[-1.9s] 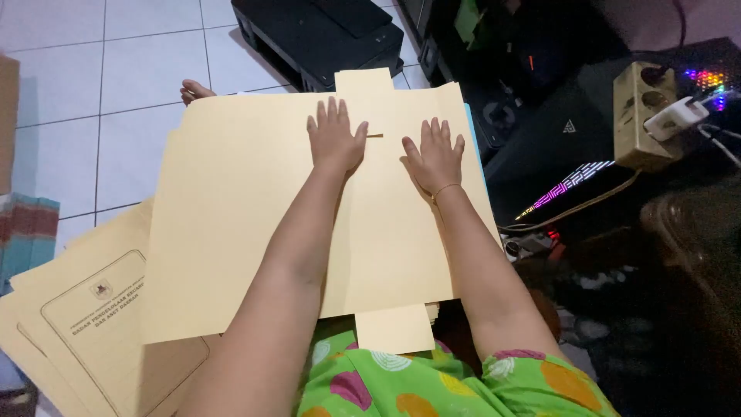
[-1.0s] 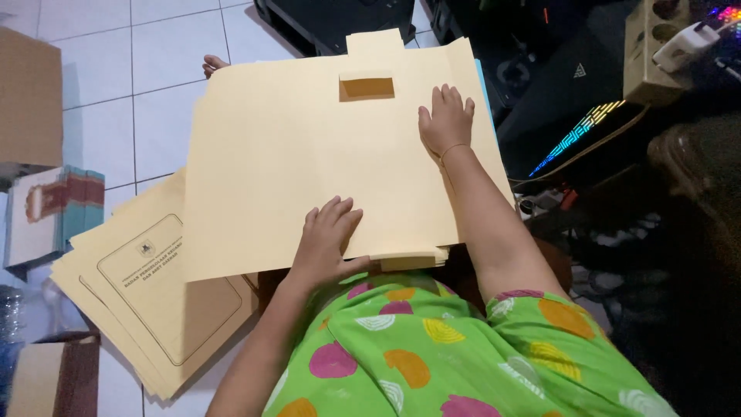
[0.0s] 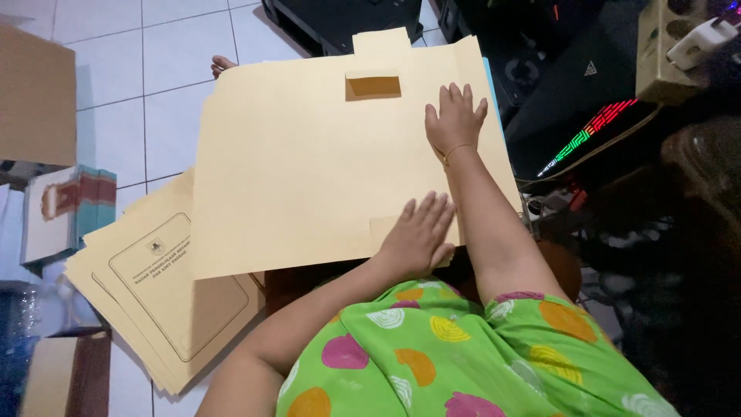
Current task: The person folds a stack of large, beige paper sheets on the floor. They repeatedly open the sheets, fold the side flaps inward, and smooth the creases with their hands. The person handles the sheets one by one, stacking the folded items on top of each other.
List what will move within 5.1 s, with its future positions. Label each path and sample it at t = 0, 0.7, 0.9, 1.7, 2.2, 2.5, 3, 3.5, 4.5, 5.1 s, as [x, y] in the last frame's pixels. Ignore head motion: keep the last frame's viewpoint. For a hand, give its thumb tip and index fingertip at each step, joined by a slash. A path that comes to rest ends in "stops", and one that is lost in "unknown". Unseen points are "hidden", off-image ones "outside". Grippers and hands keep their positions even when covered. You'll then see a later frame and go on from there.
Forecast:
beige printed paper folder: [347, 159] [348, 156] [346, 158] [410, 151] [407, 154] [405, 156] [402, 154] [402, 155] [398, 152] [406, 152]
left hand: [455, 245]/[452, 207] [239, 242]/[187, 238] [189, 256]/[171, 248] [427, 166]/[403, 129] [401, 169]/[369, 134] [399, 168]/[369, 133] [395, 167]/[366, 133] [366, 144]/[364, 137] [369, 146]/[364, 141] [362, 142]/[361, 141]
right hand: [428, 104]/[443, 90] [427, 105]/[440, 90] [426, 106]/[440, 91] [490, 63]/[463, 80] [402, 104]/[404, 75] [400, 80]/[423, 65] [432, 218]/[456, 184] [383, 137]/[387, 112] [385, 247]/[399, 205] [403, 79]/[425, 61]

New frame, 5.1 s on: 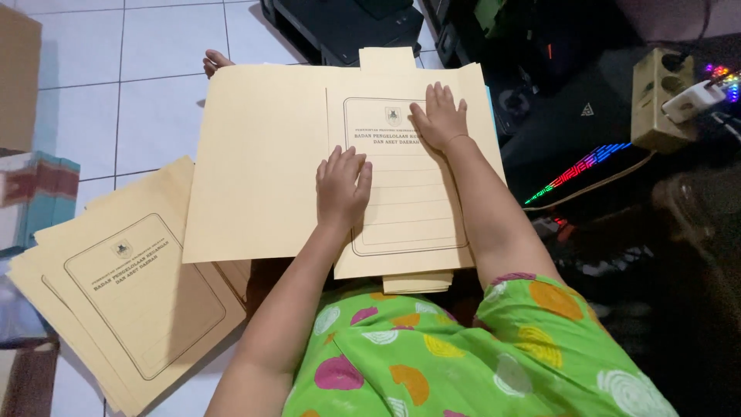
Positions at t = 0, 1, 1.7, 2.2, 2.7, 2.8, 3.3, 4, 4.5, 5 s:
left hand: [370, 163]/[365, 160] [373, 165]/[363, 153] [403, 111]/[376, 87] [390, 212]/[353, 184] [415, 219]/[429, 191] [412, 183]/[423, 154] [382, 140]/[352, 120] [422, 225]/[438, 193] [387, 127]/[352, 108] [416, 271]/[411, 229]
right hand: [409, 102]/[429, 86] [377, 162]/[376, 133] [426, 128]/[443, 114] [428, 129]/[445, 116] stops

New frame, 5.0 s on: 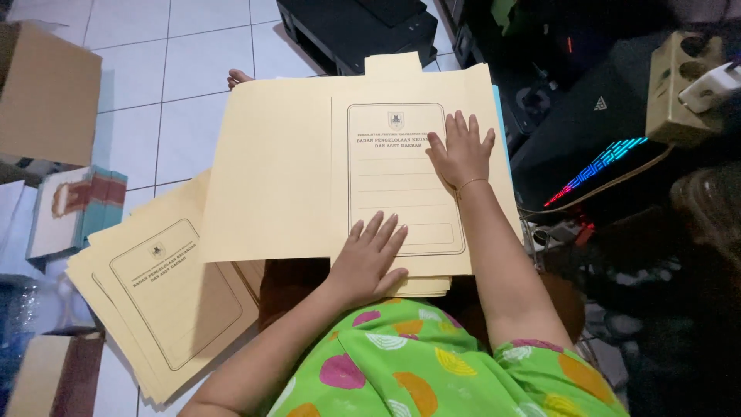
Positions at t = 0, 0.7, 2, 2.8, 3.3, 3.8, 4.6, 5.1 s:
beige printed paper folder: [404, 177] [404, 181] [153, 300] [160, 289] stops
beige printed paper folder: [276, 168] [276, 168] [276, 168] [276, 168] [356, 171] [348, 176] stops
left hand: [407, 270]/[405, 229] [384, 139]/[352, 120] [153, 386]/[119, 394] [354, 198]/[322, 154] [368, 210]/[342, 175] [366, 208]/[340, 174] [364, 209]/[338, 174] [361, 212]/[334, 172]
right hand: [428, 130]/[447, 118] [432, 129]/[446, 120] [173, 331]/[179, 296] [457, 184]/[483, 155] [446, 212]/[480, 188] [433, 93]/[463, 81] [444, 191]/[471, 164] [444, 119]/[474, 84]

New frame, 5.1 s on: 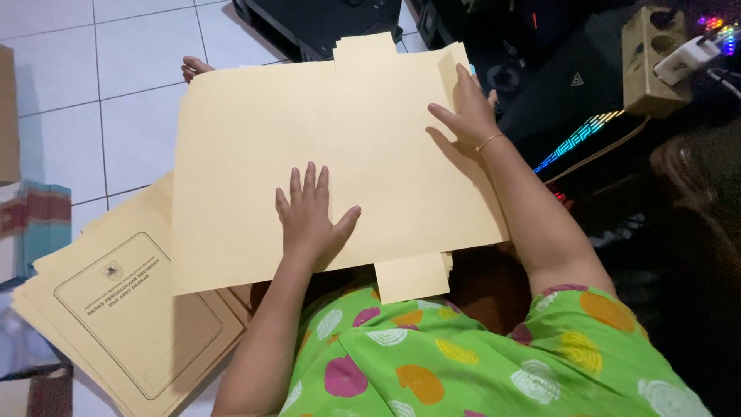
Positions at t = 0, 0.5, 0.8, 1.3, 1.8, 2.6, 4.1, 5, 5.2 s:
left hand: [357, 207]/[323, 168] [359, 206]/[324, 171] [360, 204]/[324, 170] [359, 205]/[326, 171] [360, 201]/[326, 168] [363, 203]/[328, 168] [331, 190]/[305, 173] [368, 83]/[345, 68] [411, 95]/[397, 74]
right hand: [428, 104]/[454, 66] [394, 78]/[417, 64] [411, 137]/[431, 113] [421, 171]/[441, 144] [423, 157]/[442, 128] [421, 218]/[450, 182] [391, 242]/[423, 178] [397, 241]/[426, 188] [397, 240]/[426, 187]

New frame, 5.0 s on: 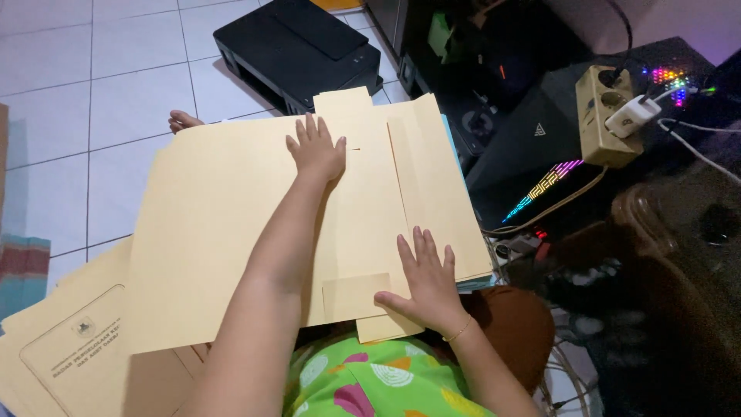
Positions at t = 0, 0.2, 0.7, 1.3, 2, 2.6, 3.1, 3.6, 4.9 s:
beige printed paper folder: [295, 220] [296, 223] [296, 222] [304, 221] [299, 216] [296, 218] [297, 219] [306, 224] [359, 218]
left hand: [342, 138]/[321, 124] [383, 149]/[371, 129] [353, 150]/[342, 127] [320, 268]/[293, 244] [227, 191]/[183, 189] [101, 234]/[108, 261] [141, 268]/[123, 289] [178, 225]/[197, 190] [358, 266]/[339, 218]
right hand: [370, 296]/[400, 239] [371, 295]/[399, 238] [371, 294]/[399, 239] [371, 292]/[400, 238] [371, 293]/[400, 239] [375, 294]/[398, 238] [369, 292]/[398, 239] [369, 292]/[397, 239] [407, 243]/[412, 221]

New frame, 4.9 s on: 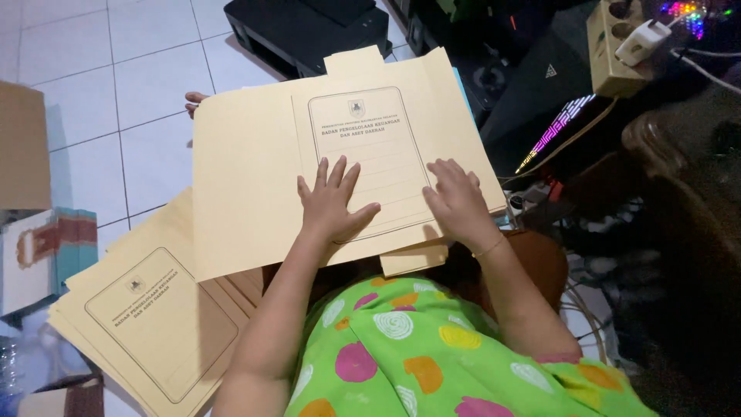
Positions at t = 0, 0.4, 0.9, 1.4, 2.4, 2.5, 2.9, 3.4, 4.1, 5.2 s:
left hand: [379, 207]/[358, 167] [375, 212]/[355, 171] [376, 206]/[356, 167] [377, 208]/[356, 169] [378, 211]/[357, 172] [379, 213]/[357, 173] [375, 210]/[355, 172] [373, 211]/[353, 173] [359, 206]/[340, 177] [363, 206]/[340, 175]
right hand: [423, 186]/[426, 166] [431, 196]/[440, 180] [434, 194]/[442, 173] [431, 197]/[440, 174] [430, 208]/[440, 186] [430, 208]/[443, 185] [372, 167]/[395, 139] [378, 112]/[398, 90] [350, 157]/[355, 132] [363, 206]/[364, 177]

